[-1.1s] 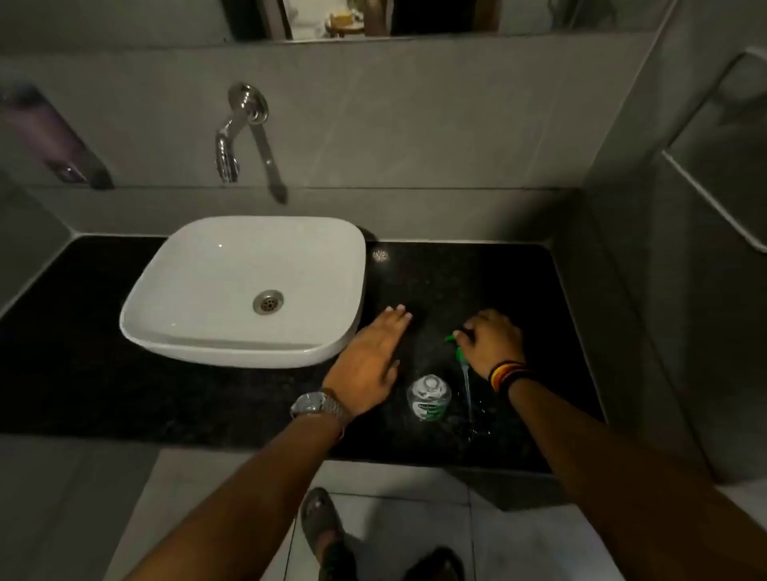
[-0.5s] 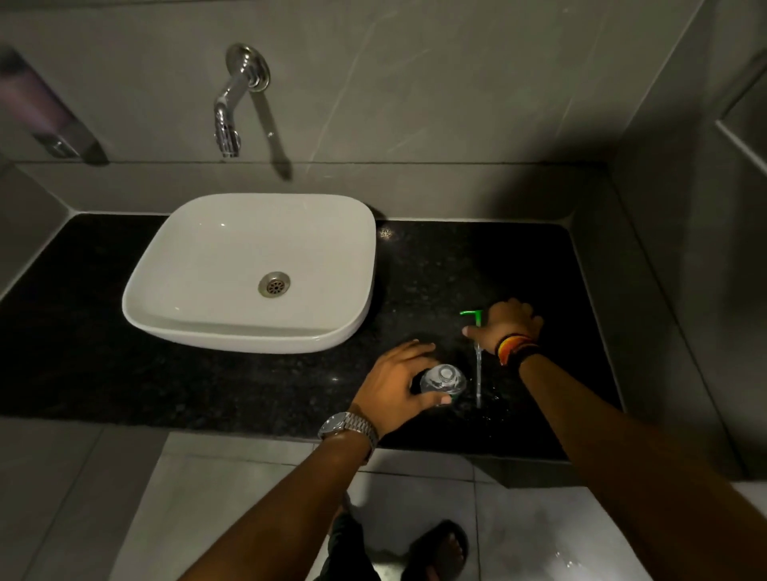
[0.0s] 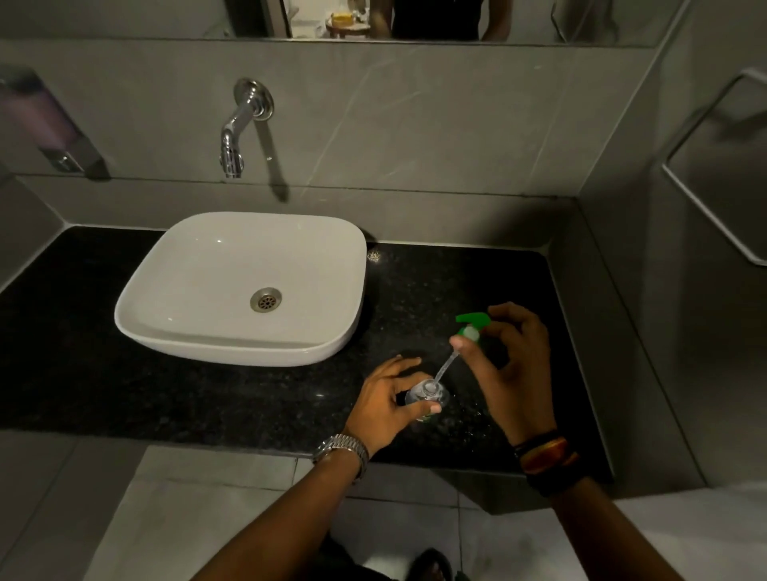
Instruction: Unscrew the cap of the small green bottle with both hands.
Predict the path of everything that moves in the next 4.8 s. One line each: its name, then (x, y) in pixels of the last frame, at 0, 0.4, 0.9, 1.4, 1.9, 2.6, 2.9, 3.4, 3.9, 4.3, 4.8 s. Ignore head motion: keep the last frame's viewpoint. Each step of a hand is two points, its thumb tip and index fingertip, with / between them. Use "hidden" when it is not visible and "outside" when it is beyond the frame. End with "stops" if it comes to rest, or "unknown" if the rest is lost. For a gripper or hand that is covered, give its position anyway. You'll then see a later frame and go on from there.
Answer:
green pump cap with dip tube: (469, 333) (434, 387) (434, 384) (431, 380) (435, 377) (434, 385) (429, 382) (432, 378) stops
right hand: (457, 340)/(466, 329) (429, 393)/(437, 383) (424, 391)/(435, 380) (411, 392)/(436, 375) (420, 395)/(432, 377) (414, 395)/(432, 373) (414, 390)/(442, 382) (421, 395)/(431, 368) (422, 393)/(429, 381) (424, 394)/(426, 379) (419, 390)/(434, 380)

